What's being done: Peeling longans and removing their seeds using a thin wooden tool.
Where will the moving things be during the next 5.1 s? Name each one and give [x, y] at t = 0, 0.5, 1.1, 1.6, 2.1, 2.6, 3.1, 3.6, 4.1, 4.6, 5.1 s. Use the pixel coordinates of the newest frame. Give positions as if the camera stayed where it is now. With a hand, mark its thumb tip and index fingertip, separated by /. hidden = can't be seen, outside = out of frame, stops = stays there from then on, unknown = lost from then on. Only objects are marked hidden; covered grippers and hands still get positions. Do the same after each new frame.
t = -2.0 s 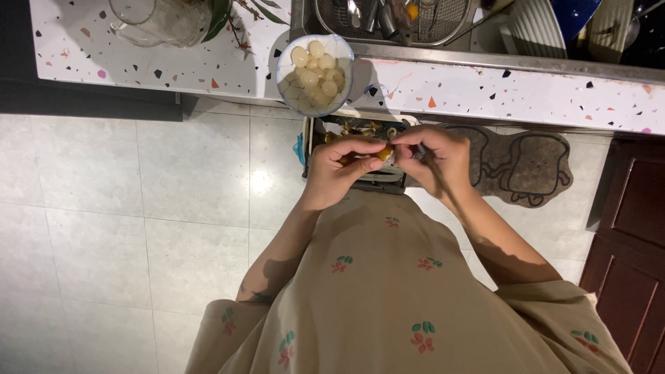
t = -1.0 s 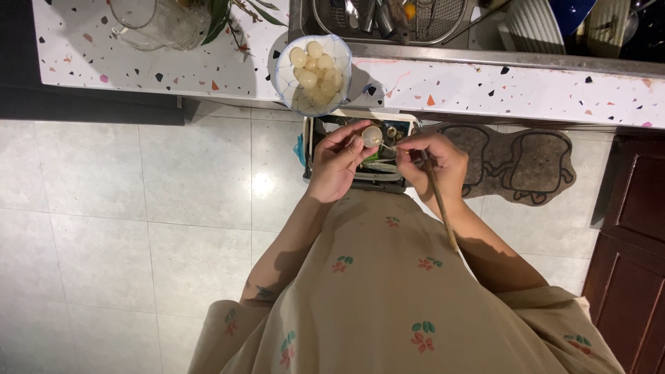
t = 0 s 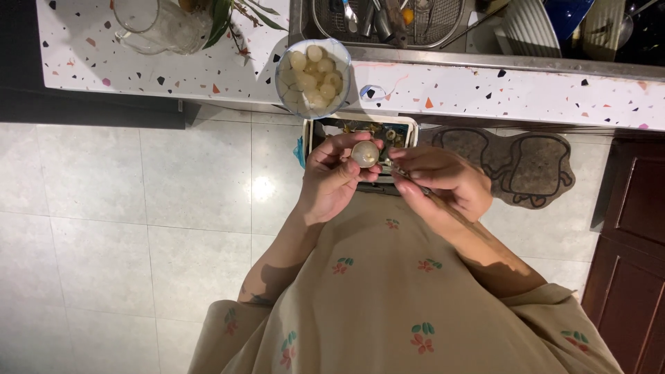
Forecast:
thin wooden tool with metal tip: [436, 203] [447, 223] [438, 222] [433, 225] [430, 210] [429, 192] [423, 207] [422, 205] [418, 202] [418, 186] [429, 187]
longan: [365, 154] [367, 156] [370, 159] [371, 155] [370, 149] [375, 138] [372, 140] [372, 137] [367, 133] [367, 144] [367, 133]
left hand: [351, 162]/[363, 135] [355, 165]/[364, 138] [359, 168]/[367, 140] [362, 166]/[372, 138] [357, 153]/[372, 133] [376, 154]/[367, 113] [366, 148]/[370, 125] [370, 152]/[366, 128] [366, 147]/[363, 124] [352, 135]/[365, 136] [366, 148]/[365, 119]
right hand: [398, 187]/[420, 181] [396, 189]/[398, 179] [389, 180]/[409, 185] [388, 182]/[406, 191] [383, 171]/[396, 174] [391, 161]/[402, 164] [383, 163]/[400, 173] [383, 159]/[398, 166] [374, 159]/[392, 165] [378, 167]/[391, 165] [384, 155]/[396, 157]

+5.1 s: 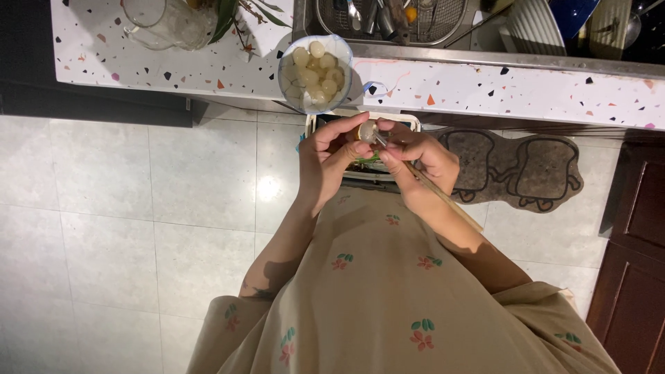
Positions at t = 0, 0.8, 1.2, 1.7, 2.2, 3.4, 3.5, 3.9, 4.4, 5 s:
thin wooden tool with metal tip: [428, 184] [416, 195] [436, 174] [421, 170] [426, 164] [426, 157] [432, 151] [435, 142] [424, 148] [418, 164]
longan: [367, 131] [363, 139] [370, 132] [368, 133] [367, 126] [370, 140] [367, 141] [355, 121] [374, 146] [371, 152]
left hand: [366, 146]/[365, 117] [353, 133]/[363, 130] [363, 143]/[374, 121] [353, 130]/[367, 132] [366, 134]/[371, 110] [364, 138]/[374, 124] [360, 138]/[370, 128] [351, 122]/[361, 106] [369, 153]/[371, 141] [367, 157]/[368, 148]
right hand: [383, 153]/[395, 154] [365, 161]/[382, 161] [385, 155]/[394, 153] [379, 153]/[391, 153] [382, 138]/[388, 138] [382, 145]/[386, 144] [384, 144]/[392, 145] [395, 125]/[397, 127] [380, 146]/[378, 140] [377, 151]/[380, 146]

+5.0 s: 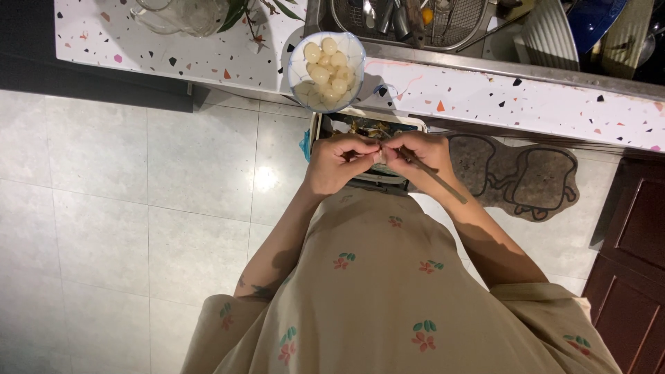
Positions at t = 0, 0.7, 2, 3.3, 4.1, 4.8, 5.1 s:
thin wooden tool with metal tip: [426, 170] [436, 166] [435, 183] [434, 136] [486, 207] [457, 201] [446, 200]
longan: hidden hidden hidden [347, 136] [397, 145] [389, 141] [384, 138]
left hand: [374, 160]/[376, 151] [379, 168]/[375, 160] [369, 155]/[375, 143] [335, 134]/[346, 109] [396, 161]/[394, 135] [390, 151]/[389, 133] [384, 149]/[384, 127]
right hand: [385, 154]/[389, 149] [386, 157]/[385, 157] [396, 146]/[398, 132] [405, 104]/[392, 88] [447, 160]/[463, 172] [422, 159]/[429, 177] [405, 164]/[419, 174]

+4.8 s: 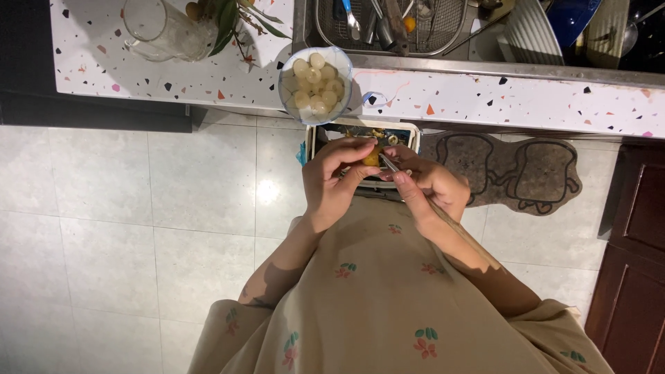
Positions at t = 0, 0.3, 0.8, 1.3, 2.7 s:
thin wooden tool with metal tip: [439, 211] [427, 211] [408, 194] [427, 175] [441, 173]
longan: [370, 157] [365, 154] [361, 160] [360, 165] [357, 155]
left hand: [373, 166]/[369, 150] [367, 164]/[364, 143] [361, 172]/[358, 158] [369, 184]/[367, 151] [352, 161]/[356, 144]
right hand: [401, 173]/[410, 189] [385, 179]/[400, 187] [402, 160]/[379, 161] [379, 182]/[374, 164] [395, 153]/[394, 146]

